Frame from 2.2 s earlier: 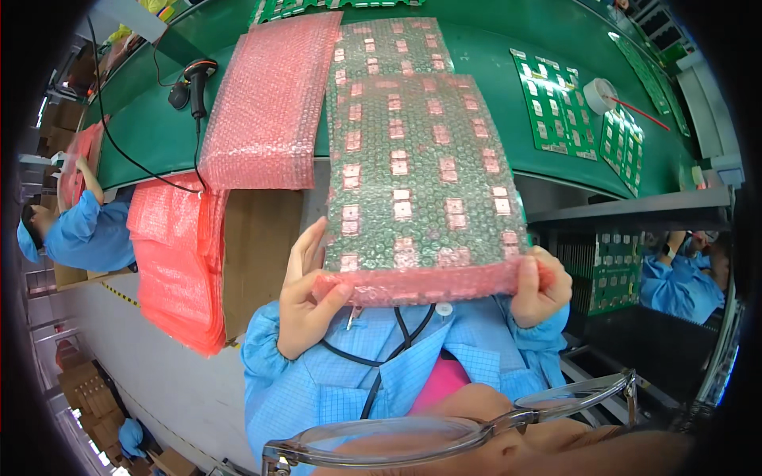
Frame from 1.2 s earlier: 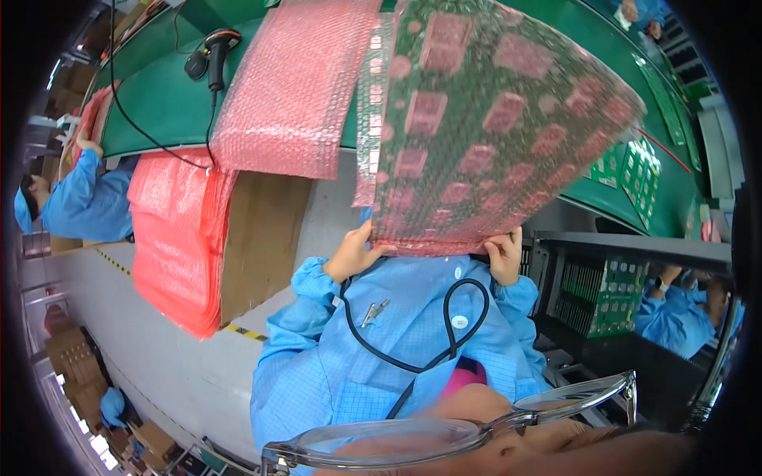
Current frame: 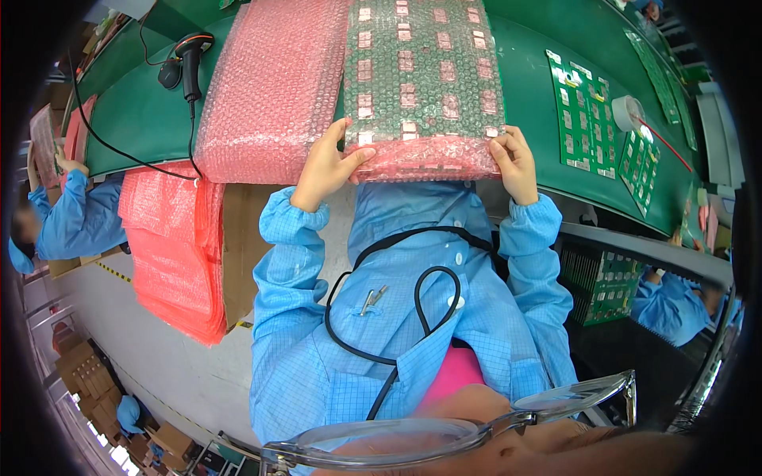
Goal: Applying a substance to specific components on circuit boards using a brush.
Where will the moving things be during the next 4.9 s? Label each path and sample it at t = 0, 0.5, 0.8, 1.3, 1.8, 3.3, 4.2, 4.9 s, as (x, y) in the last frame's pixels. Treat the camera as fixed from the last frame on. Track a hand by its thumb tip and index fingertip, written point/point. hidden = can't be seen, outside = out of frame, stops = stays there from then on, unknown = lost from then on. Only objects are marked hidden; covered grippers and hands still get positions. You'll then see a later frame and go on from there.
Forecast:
left hand: (372, 147)/(351, 120) (374, 156)/(351, 130) (376, 157)/(349, 130) (374, 155)/(349, 129) (364, 133)/(355, 103) (382, 36)/(358, 27) (362, 146)/(341, 121) (372, 173)/(392, 153)
right hand: (493, 143)/(493, 150) (492, 145)/(491, 147) (491, 145)/(494, 147) (495, 151)/(496, 154) (497, 158)/(496, 160) (494, 156)/(494, 159) (491, 153)/(493, 155) (491, 149)/(499, 149)

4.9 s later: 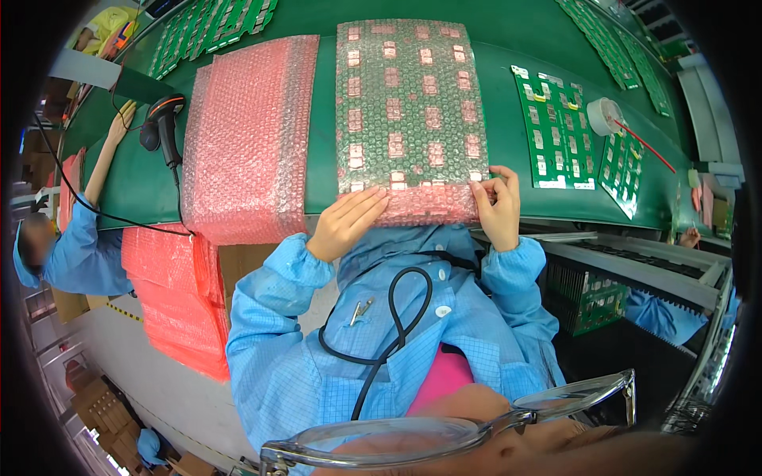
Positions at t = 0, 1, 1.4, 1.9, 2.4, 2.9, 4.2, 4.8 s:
black and orange barcode scanner: (166, 124) (166, 124) (166, 124) (166, 124) (161, 122) outside outside (163, 122)
left hand: (367, 220)/(384, 201) (359, 216)/(370, 197) (353, 216)/(365, 199) (327, 230)/(321, 194) (169, 149)/(158, 159) outside outside (172, 149)/(161, 156)
right hand: (477, 184)/(484, 183) (477, 218)/(467, 201) (478, 219)/(472, 205) (476, 235)/(473, 210) (508, 148)/(497, 142) (419, 130)/(418, 122) (426, 140)/(422, 128) (467, 92)/(461, 83)

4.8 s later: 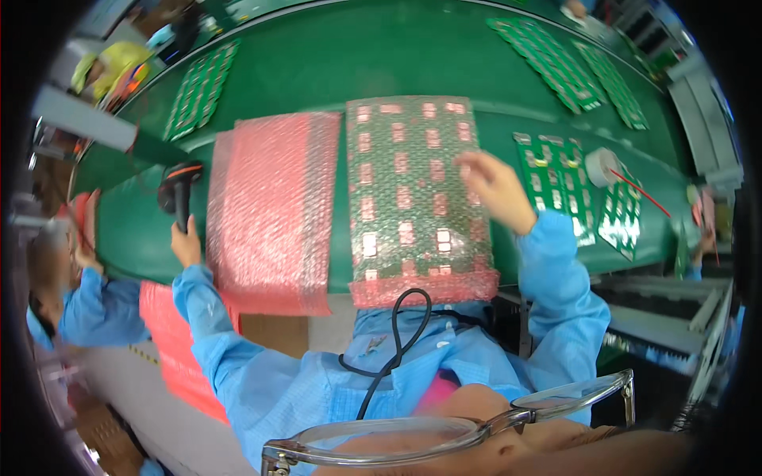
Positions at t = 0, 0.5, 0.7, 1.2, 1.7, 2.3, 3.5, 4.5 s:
pink bubble wrap bag: (277, 208) (280, 197) (277, 194) (175, 176) (303, 155) (287, 177) (356, 157) (358, 179)
green circuit board with metal strips: (548, 63) (548, 63) (538, 57) (534, 30) (468, 176) (465, 182) (488, 235) (477, 190)
left hand: (190, 215)/(179, 220) (314, 245)/(298, 221) (291, 240)/(284, 225) (180, 233)/(175, 239) (293, 155)/(300, 145) (268, 167)/(264, 155) (383, 168)/(383, 119) (360, 156)/(390, 106)
right hand: (467, 176)/(461, 165) (539, 76)/(534, 77) (546, 69)/(540, 73) (566, 55)/(562, 49) (547, 113)/(540, 117) (535, 154)/(540, 145) (554, 180)/(543, 171) (539, 136)/(530, 129)

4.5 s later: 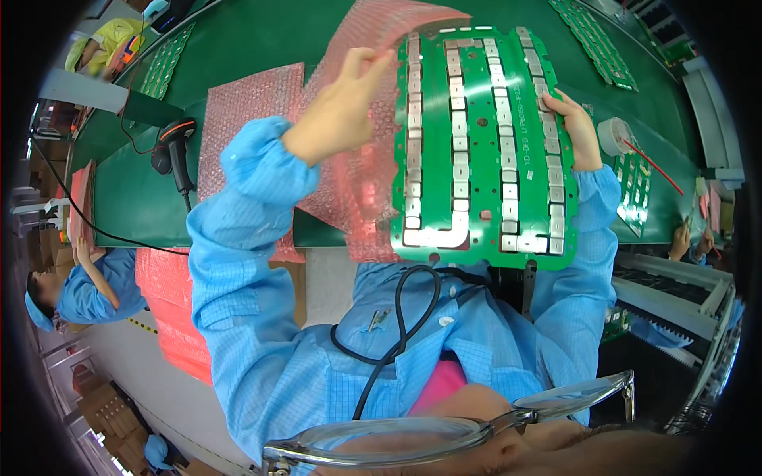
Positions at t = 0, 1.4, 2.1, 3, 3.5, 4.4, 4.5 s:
pink bubble wrap bag: (357, 131) (366, 120) (408, 113) (401, 113) (442, 50) (449, 42) (449, 46)
green circuit board with metal strips: (482, 143) (480, 128) (440, 111) (404, 112) (442, 50) (446, 39) (447, 43)
left hand: (359, 103)/(390, 50) (403, 226)/(412, 143) (455, 137)/(469, 114) (324, 38)/(312, 36) outside unknown
right hand: (546, 93)/(537, 87) (542, 83)/(534, 75) (495, 78)/(488, 73) (468, 76)/(464, 66) (587, 49)/(590, 25) unknown

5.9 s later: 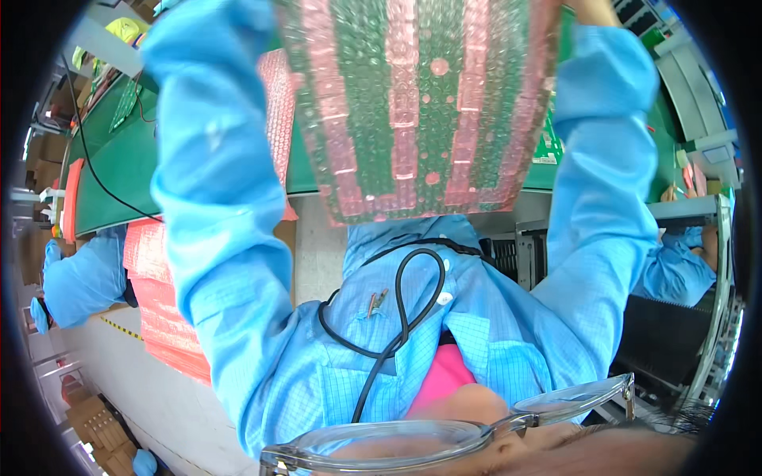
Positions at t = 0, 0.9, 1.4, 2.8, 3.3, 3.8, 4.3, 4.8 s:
pink bubble wrap bag: (419, 101) (417, 137) (413, 135) (412, 123) stops
pink bubble wrap bag: (276, 119) (276, 119) (276, 119) (276, 119) (276, 119) (276, 119) (276, 119) (261, 94)
black and orange barcode scanner: (182, 126) (182, 126) (182, 126) outside outside outside (192, 107) (192, 97)
green circuit board with metal strips: (419, 101) (417, 137) (413, 135) (412, 123) stops
green circuit board with metal strips: (545, 29) (545, 29) (545, 29) (545, 29) (545, 29) (545, 29) (448, 4) outside
left hand: outside (351, 30)/(345, 40) (350, 31)/(359, 33) outside outside (240, 17)/(226, 5) (201, 125)/(186, 131) (310, 131)/(293, 114)
right hand: outside (449, 31)/(459, 37) (448, 35)/(450, 40) (437, 69)/(437, 66) (436, 71)/(436, 68) (463, 35)/(456, 36) (452, 19)/(454, 21) (450, 21)/(453, 19)

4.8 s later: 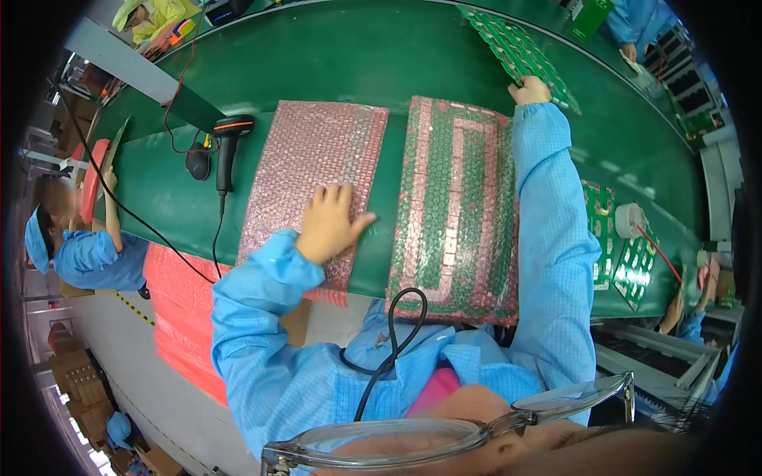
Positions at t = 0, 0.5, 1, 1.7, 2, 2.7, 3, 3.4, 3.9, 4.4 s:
pink bubble wrap bag: (316, 184) (295, 189) (318, 179) (320, 175) (364, 168) (359, 165) (367, 179) (430, 192) (431, 190) (428, 183)
green circuit board with metal strips: (520, 57) (543, 80) (548, 72) (499, 130) (489, 200) (510, 202) (524, 216) (547, 256) (558, 251) (546, 225)
left hand: (360, 210)/(343, 186) (285, 152)/(274, 134) (310, 156)/(321, 121) (309, 129)/(313, 108) (413, 181)/(394, 172) (344, 133)/(365, 105) (381, 123)/(399, 68) (449, 124)/(466, 81) (434, 148)/(454, 96) (404, 216)/(416, 200)
right hand: (518, 87)/(521, 85) (623, 122)/(620, 111) (627, 94)/(628, 89) (637, 117)/(629, 112) (579, 122)/(571, 122) (578, 189)/(570, 179) (584, 196)/(576, 186) (609, 215)/(600, 207) (622, 198)/(612, 190) (603, 153)/(594, 150)

